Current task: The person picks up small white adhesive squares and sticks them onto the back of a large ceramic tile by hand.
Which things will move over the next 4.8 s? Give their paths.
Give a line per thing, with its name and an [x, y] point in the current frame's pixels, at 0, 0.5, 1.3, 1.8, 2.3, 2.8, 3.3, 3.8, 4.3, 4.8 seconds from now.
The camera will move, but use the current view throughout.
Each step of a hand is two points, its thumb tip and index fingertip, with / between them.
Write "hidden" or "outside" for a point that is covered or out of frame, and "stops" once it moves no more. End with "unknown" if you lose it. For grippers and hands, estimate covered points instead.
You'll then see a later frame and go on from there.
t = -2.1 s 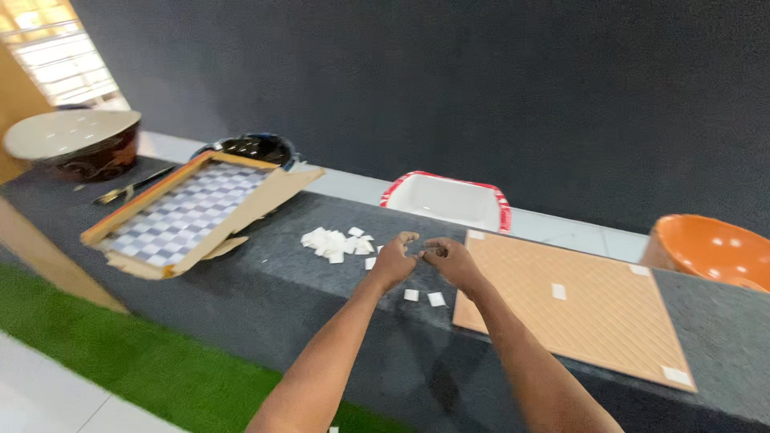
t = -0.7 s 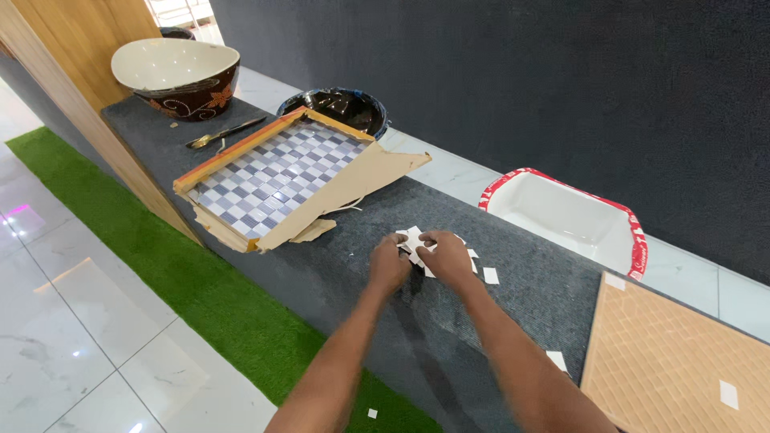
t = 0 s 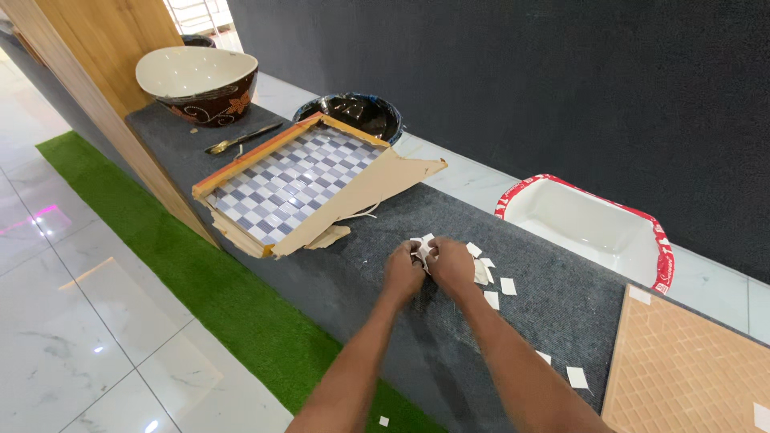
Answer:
small white adhesive square: [422, 250] [442, 246] [594, 298] [699, 370] outside outside outside outside outside outside
left hand: [416, 261]/[419, 246] [435, 245]/[439, 245] [589, 298]/[591, 301] [693, 363]/[687, 365] outside/[766, 426] outside outside outside outside outside
right hand: [430, 256]/[430, 246] [449, 244]/[446, 238] [595, 296]/[594, 298] [724, 379]/[707, 364] outside outside outside outside outside outside

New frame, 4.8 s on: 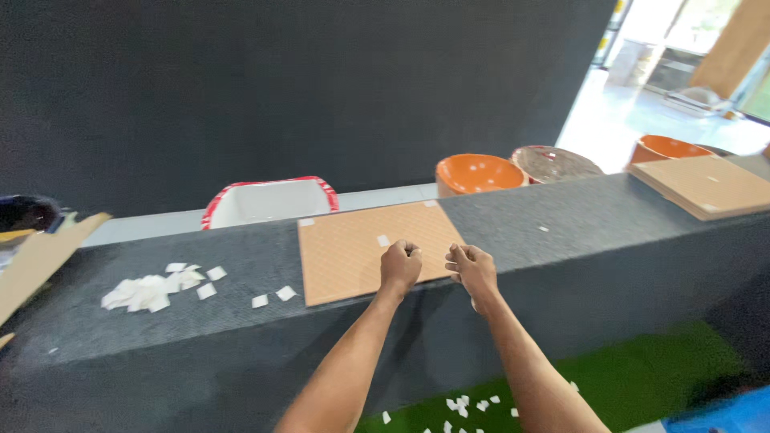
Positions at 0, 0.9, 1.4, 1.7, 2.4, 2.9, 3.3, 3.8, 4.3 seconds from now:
small white adhesive square: [453, 268] [339, 262] [335, 262] [334, 267] [324, 284] [324, 287] [322, 286] [320, 289] [320, 292]
left hand: [418, 250]/[418, 252] [330, 259]/[332, 261] [341, 269]/[336, 270] [344, 274]/[337, 272] [328, 295]/[322, 283] [327, 295]/[320, 286] [326, 294]/[320, 280] [309, 296]/[311, 282] [303, 293]/[309, 283]
right hand: [452, 244]/[451, 252] [340, 260]/[349, 272] [336, 261]/[344, 269] [338, 265]/[345, 269] [336, 272]/[335, 272] [326, 293]/[324, 279] [327, 294]/[326, 282] stops

